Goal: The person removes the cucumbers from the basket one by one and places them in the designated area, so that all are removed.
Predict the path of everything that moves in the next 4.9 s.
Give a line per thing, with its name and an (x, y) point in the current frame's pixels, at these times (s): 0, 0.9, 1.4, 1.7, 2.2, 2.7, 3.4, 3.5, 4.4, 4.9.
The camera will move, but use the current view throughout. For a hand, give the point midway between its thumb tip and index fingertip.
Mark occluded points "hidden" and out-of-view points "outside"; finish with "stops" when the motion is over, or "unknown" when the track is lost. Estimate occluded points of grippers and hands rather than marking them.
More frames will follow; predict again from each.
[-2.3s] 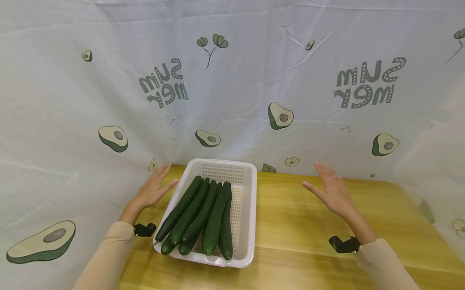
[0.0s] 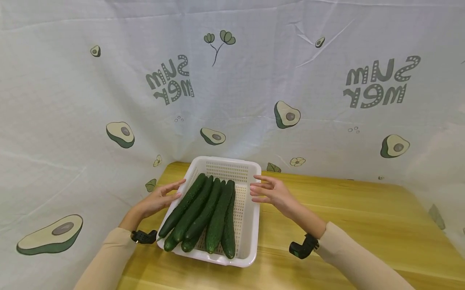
dark green cucumber: (219, 216) (219, 216) (219, 216) (219, 216) (219, 216) (218, 215) (219, 217) (219, 217) (221, 213) (230, 208)
right hand: (262, 183) (246, 188) (240, 193) (238, 196) (236, 197) (234, 196) (234, 197) (235, 197) (239, 190) (248, 183)

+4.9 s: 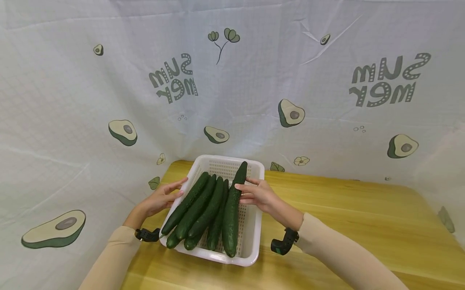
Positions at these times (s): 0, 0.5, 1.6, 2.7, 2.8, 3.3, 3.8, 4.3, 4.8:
dark green cucumber: (232, 208) (244, 203) (271, 204) (275, 217) (275, 218) stops
right hand: (251, 182) (261, 179) (286, 180) (289, 197) (288, 197) (287, 197) (286, 199) stops

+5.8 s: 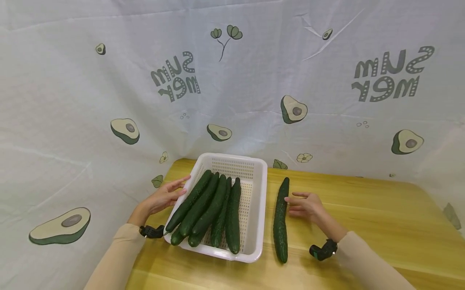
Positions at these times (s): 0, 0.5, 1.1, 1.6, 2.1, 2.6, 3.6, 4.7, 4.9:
right hand: (299, 198) (301, 180) (282, 167) (260, 163) (253, 169) (250, 174) (247, 183) (246, 196) (246, 197)

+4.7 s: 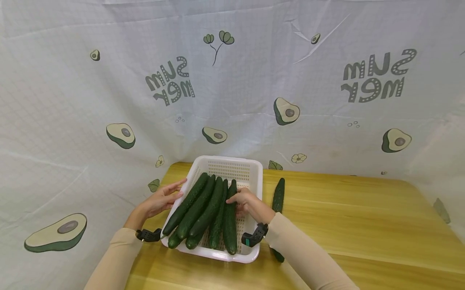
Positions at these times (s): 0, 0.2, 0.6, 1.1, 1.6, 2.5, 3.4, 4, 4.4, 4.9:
dark green cucumber: (230, 217) (230, 217) (229, 217) (228, 215) (229, 213) (237, 203) (260, 201) (275, 202) (285, 206) (290, 213)
right hand: (241, 197) (241, 198) (241, 197) (240, 194) (240, 189) (249, 176) (272, 172) (286, 174) (296, 179) (303, 186)

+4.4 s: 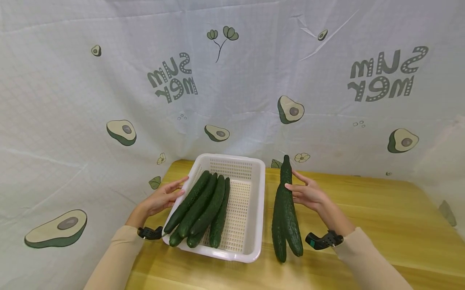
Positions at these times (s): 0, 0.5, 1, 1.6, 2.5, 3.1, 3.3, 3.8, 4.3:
dark green cucumber: (288, 206) (289, 212) (288, 216) (291, 215) (277, 197) (278, 195) (275, 196) (270, 192) (270, 192)
right hand: (299, 179) (307, 186) (308, 192) (307, 194) (304, 193) (304, 194) (304, 194) (311, 192) (309, 175)

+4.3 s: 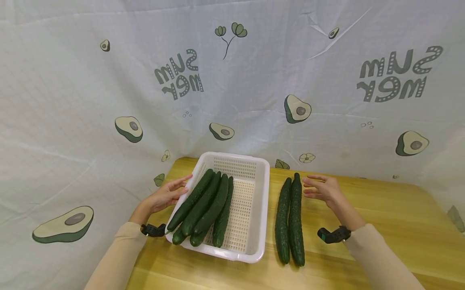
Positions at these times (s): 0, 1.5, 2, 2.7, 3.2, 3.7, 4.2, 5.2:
dark green cucumber: (217, 207) (217, 207) (217, 207) (217, 207) (217, 207) (219, 208) (221, 205) (233, 192)
right hand: (315, 177) (243, 172) (234, 181) (231, 186) (230, 188) (231, 188) (233, 186) (247, 168)

